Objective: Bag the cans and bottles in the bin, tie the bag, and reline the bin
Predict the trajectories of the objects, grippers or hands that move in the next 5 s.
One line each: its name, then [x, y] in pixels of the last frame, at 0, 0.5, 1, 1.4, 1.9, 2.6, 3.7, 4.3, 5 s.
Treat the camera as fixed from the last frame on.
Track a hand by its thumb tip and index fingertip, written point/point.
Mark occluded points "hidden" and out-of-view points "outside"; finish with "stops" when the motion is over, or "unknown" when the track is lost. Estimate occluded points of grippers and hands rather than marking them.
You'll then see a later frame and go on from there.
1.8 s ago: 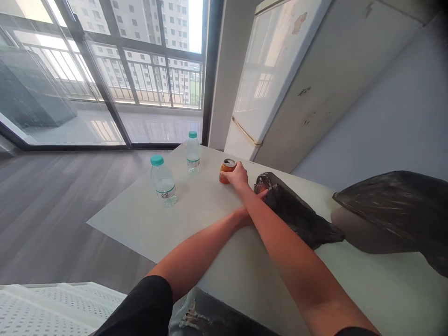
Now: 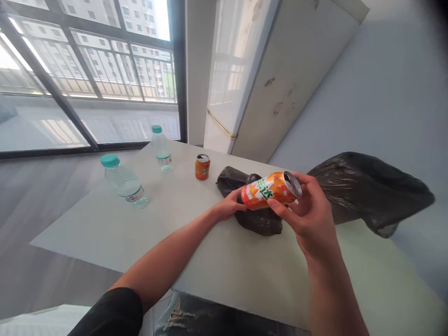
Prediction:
orange soda can: [271, 190] [184, 204] [180, 204] stops
black plastic trash bag: [253, 210] [259, 202] [270, 216] [280, 230] [272, 251] [268, 264] [259, 223] [269, 281] [255, 254]
left hand: [251, 210]/[258, 187] [250, 221]/[268, 208] unknown
right hand: [269, 200]/[283, 178] [180, 213]/[184, 192] [239, 199]/[236, 184] [283, 264]/[270, 259] [254, 186]/[252, 187] [263, 199]/[261, 195] [303, 191]/[299, 191] [290, 250]/[277, 249] [288, 196]/[287, 194]

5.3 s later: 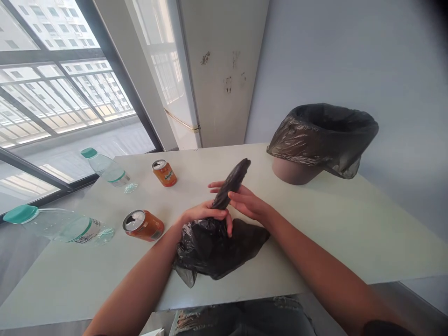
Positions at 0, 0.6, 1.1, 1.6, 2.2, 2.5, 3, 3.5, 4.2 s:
black plastic trash bag: [218, 237] [239, 213] [221, 222] [241, 197] [227, 197] [231, 195] [236, 197] stops
left hand: [227, 215]/[219, 224] [210, 212]/[237, 219] [224, 227]/[236, 217] [227, 214]/[227, 218] [221, 212]/[224, 208] [223, 212]/[230, 212] [221, 207]/[232, 211] [231, 215]/[235, 210] [227, 224]/[237, 214]
right hand: [232, 188]/[225, 188] [286, 151]/[284, 164] [247, 165]/[245, 176] [255, 168]/[258, 174] [238, 178]/[238, 177] [242, 169]/[235, 174] [248, 166]/[247, 176] [243, 170]/[242, 174] [231, 184]/[229, 184]

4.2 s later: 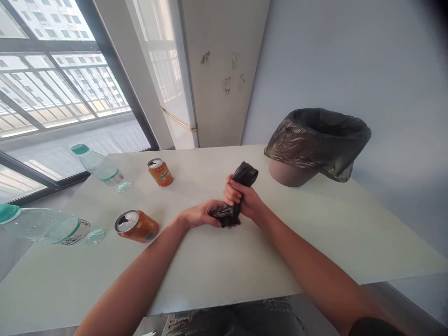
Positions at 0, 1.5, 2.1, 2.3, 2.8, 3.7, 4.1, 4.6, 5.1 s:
black plastic trash bag: [234, 198] [219, 205] [220, 200] [226, 199] [218, 209] [221, 204] stops
left hand: [224, 225]/[233, 216] [221, 193]/[224, 211] [222, 203]/[225, 201] [221, 211]/[230, 202] [229, 218]/[224, 217] [230, 221]/[217, 223] [230, 221]/[221, 227] [232, 221]/[222, 226] [233, 222]/[217, 224]
right hand: [228, 185]/[226, 185] [228, 192]/[227, 199] [223, 189]/[221, 189] [222, 190]/[225, 194] [212, 204]/[214, 209] [211, 211]/[200, 207] [213, 205]/[209, 212] [217, 195]/[218, 209] [219, 198]/[217, 210]

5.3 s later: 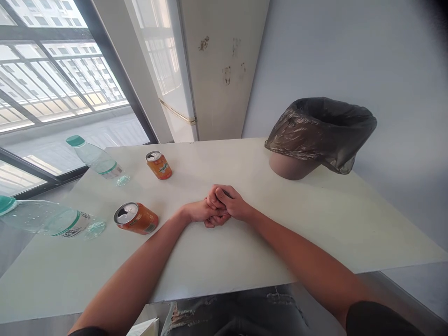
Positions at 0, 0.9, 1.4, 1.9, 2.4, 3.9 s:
black plastic trash bag: [223, 196] [223, 196] [223, 196] [217, 192] [221, 187] [336, 201]
left hand: [232, 214]/[217, 218] [231, 216]/[216, 216] [230, 219]/[216, 215] [227, 198]/[222, 207] [226, 194]/[229, 200] [222, 187]/[231, 198]
right hand: [217, 187]/[217, 203] [216, 188]/[219, 203] [216, 189]/[221, 202] [215, 189]/[212, 189] [221, 185]/[220, 185] [365, 208]/[349, 199]

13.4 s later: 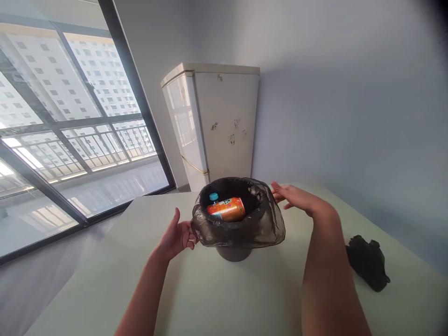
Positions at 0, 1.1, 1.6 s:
black plastic bin liner: [238, 220] [222, 195] [223, 198]
left hand: [187, 211]/[195, 229] [138, 170]/[137, 170] unknown
right hand: [270, 186]/[272, 197] [294, 154]/[281, 163] [283, 184]/[265, 174]

